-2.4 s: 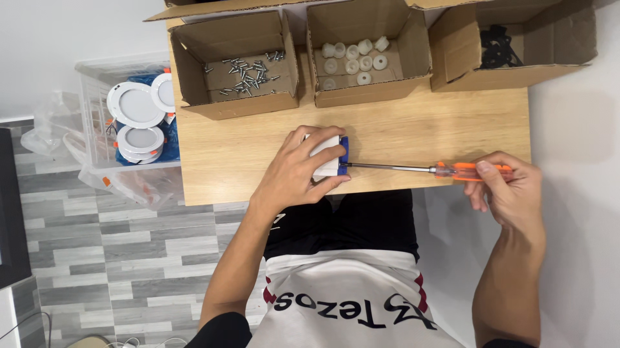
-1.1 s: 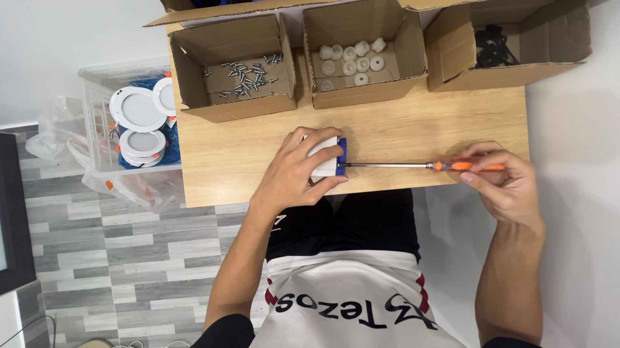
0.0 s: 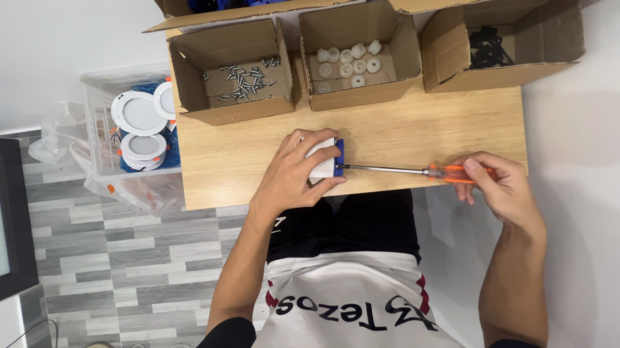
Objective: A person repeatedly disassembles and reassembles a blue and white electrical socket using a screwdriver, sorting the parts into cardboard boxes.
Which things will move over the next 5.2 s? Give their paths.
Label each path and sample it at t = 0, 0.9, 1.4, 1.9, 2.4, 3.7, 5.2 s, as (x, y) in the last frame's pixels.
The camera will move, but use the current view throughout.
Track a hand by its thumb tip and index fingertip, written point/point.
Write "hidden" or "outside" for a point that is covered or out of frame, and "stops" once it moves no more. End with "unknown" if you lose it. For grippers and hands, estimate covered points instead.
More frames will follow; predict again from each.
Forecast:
orange-handled screwdriver: (428, 172) (429, 166) (429, 173) (429, 166) (428, 167) (434, 173) (443, 162)
left hand: (345, 178)/(338, 155) (344, 178)/(338, 154) (345, 177)/(344, 149) (346, 177)/(344, 149) (345, 176)/(343, 150) (345, 177)/(342, 150) (341, 180)/(335, 136)
right hand: (467, 163)/(450, 170) (467, 172)/(464, 161) (471, 159)/(453, 170) (464, 180)/(473, 170) (468, 166)/(462, 161) (461, 186)/(472, 173) (480, 177)/(484, 166)

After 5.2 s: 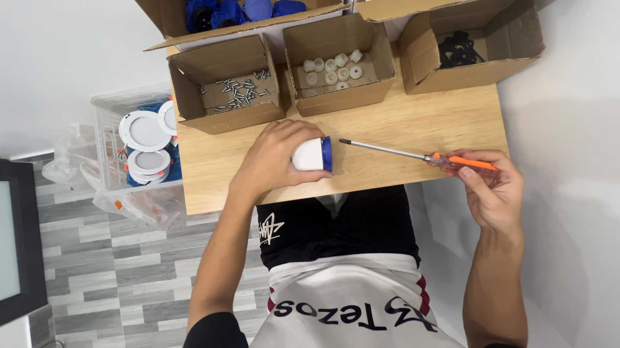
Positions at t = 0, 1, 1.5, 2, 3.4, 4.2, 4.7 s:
orange-handled screwdriver: (428, 159) (420, 177) (420, 176) (419, 176) (418, 164) stops
white socket housing: (308, 155) (314, 166) (314, 167) stops
blue socket with black core: (327, 155) (333, 160) (334, 161) (333, 163) (331, 168) stops
left hand: (331, 178)/(322, 138) (336, 175)/(332, 164) stops
right hand: (463, 170)/(466, 160) (459, 180)/(455, 175) (460, 180)/(458, 174) (460, 167)/(450, 174) (448, 177)/(459, 166) (441, 174)/(454, 141) (447, 173)/(458, 162)

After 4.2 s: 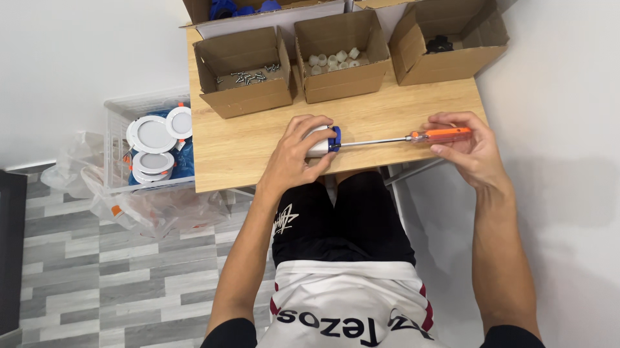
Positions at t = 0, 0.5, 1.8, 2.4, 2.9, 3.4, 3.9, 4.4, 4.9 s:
orange-handled screwdriver: (409, 138) (408, 139) (413, 131) (414, 130) (416, 139) (414, 120) (414, 110) (420, 104) (404, 107)
white socket housing: (318, 141) (318, 140) (319, 140) (317, 143) (319, 143) (318, 141) (314, 139) (303, 135) (304, 132)
blue socket with black core: (335, 139) (335, 138) (335, 137) (334, 139) (335, 140) (335, 139) (332, 138) (320, 134) (323, 130)
small metal screw: (335, 146) (335, 147) (337, 145) (335, 142) (337, 143) (336, 140) (335, 138) (321, 134) (263, 57)
left hand: (335, 152)/(337, 135) (332, 150)/(335, 134) (334, 151)/(334, 136) (327, 149)/(330, 139) (328, 150)/(332, 141) (329, 148)/(331, 140) (332, 143)/(330, 141) (321, 134)/(317, 135) (264, 56)/(256, 61)
right hand: (430, 150)/(440, 120) (435, 149)/(444, 137) (441, 134)/(451, 114) (446, 129)/(451, 121) (457, 111)/(446, 134) (449, 124)/(457, 106) (450, 105)/(451, 90) (456, 100)/(464, 87) (441, 103)/(443, 97)

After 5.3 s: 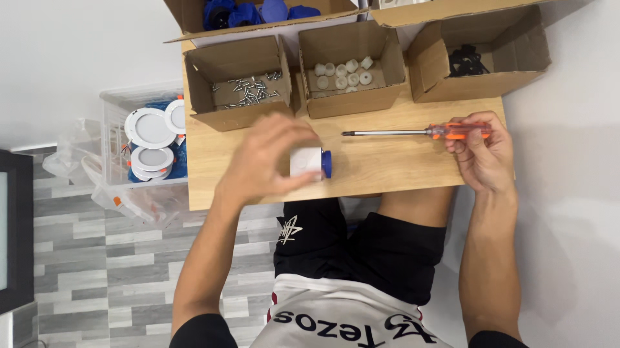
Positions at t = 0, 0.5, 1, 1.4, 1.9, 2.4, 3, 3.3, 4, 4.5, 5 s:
orange-handled screwdriver: (424, 132) (425, 132) (426, 141) (430, 155) (427, 158) stops
white socket housing: (306, 162) (322, 146) (325, 148) (324, 154) stops
blue socket with black core: (326, 163) (339, 140) (341, 144) (342, 151) stops
left hand: (325, 175)/(316, 142) (332, 162)/(334, 125) (345, 164)/(338, 138) (344, 167)/(341, 149) stops
right hand: (473, 130)/(467, 124) (477, 126)/(465, 127) (483, 128)/(471, 131) (488, 145)/(475, 146) (482, 147)/(472, 149) (461, 160)/(467, 152) (461, 150)/(450, 152) (455, 164)/(463, 165) (454, 165)/(464, 155) (460, 149)/(456, 149) (461, 152)/(451, 146)

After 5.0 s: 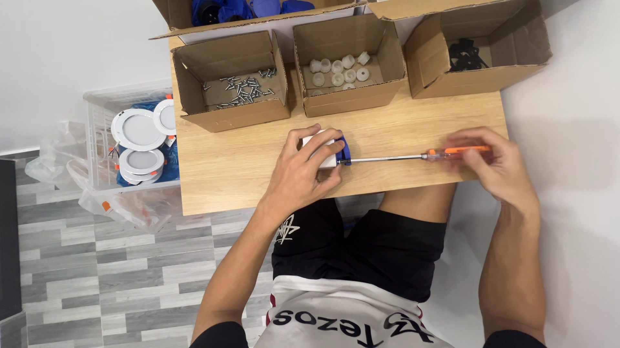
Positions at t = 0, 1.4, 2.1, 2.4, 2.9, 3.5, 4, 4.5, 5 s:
orange-handled screwdriver: (424, 157) (425, 157) (429, 154) (436, 156) (428, 144) (410, 137) stops
white socket housing: (321, 150) (320, 149) (319, 155) (318, 152) (318, 155) (321, 154) (326, 156) (301, 150) (298, 145)
small metal screw: (342, 161) (343, 161) (341, 157) (343, 162) (250, 69) hidden hidden hidden hidden
left hand: (339, 163)/(341, 146) (335, 163)/(341, 147) (340, 163)/(339, 161) (341, 165)/(339, 166) (250, 69)/(242, 76) (332, 149)/(323, 132) (330, 147)/(334, 133) (308, 141)/(308, 128) (344, 148)/(352, 138)
right hand: (463, 147)/(451, 141) (460, 154)/(457, 147) (468, 162)/(475, 158) (479, 164)/(486, 160) (460, 154)/(466, 149) (427, 146)/(433, 135) (341, 178)/(337, 131) (342, 179)/(344, 136) (348, 176)/(357, 134)

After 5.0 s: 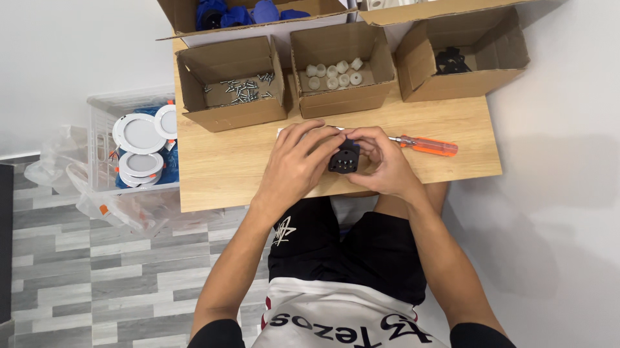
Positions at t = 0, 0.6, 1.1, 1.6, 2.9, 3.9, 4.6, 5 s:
orange-handled screwdriver: (401, 140) (401, 140) (401, 140) (401, 140) (401, 140) (399, 193) (364, 235) (363, 235)
blue socket with black core: (345, 157) (352, 158) (351, 160) (350, 159) (325, 214) (313, 202) (320, 179) (328, 177)
black rubber gasket: (343, 160) (349, 164) (379, 128) hidden hidden hidden hidden hidden
left hand: (336, 149)/(344, 139) (344, 149)/(346, 146) (365, 129)/(365, 123) (485, 43)/(482, 45) (329, 233)/(311, 209) (289, 186)/(319, 181) (304, 166)/(323, 163) (313, 164)/(328, 162)
right hand: (342, 178)/(350, 137) (339, 184)/(353, 143) (339, 180)/(356, 142) (344, 179)/(356, 145) (320, 227)/(341, 219) (408, 211)/(399, 193) (371, 257)/(364, 230) (371, 262)/(365, 232)

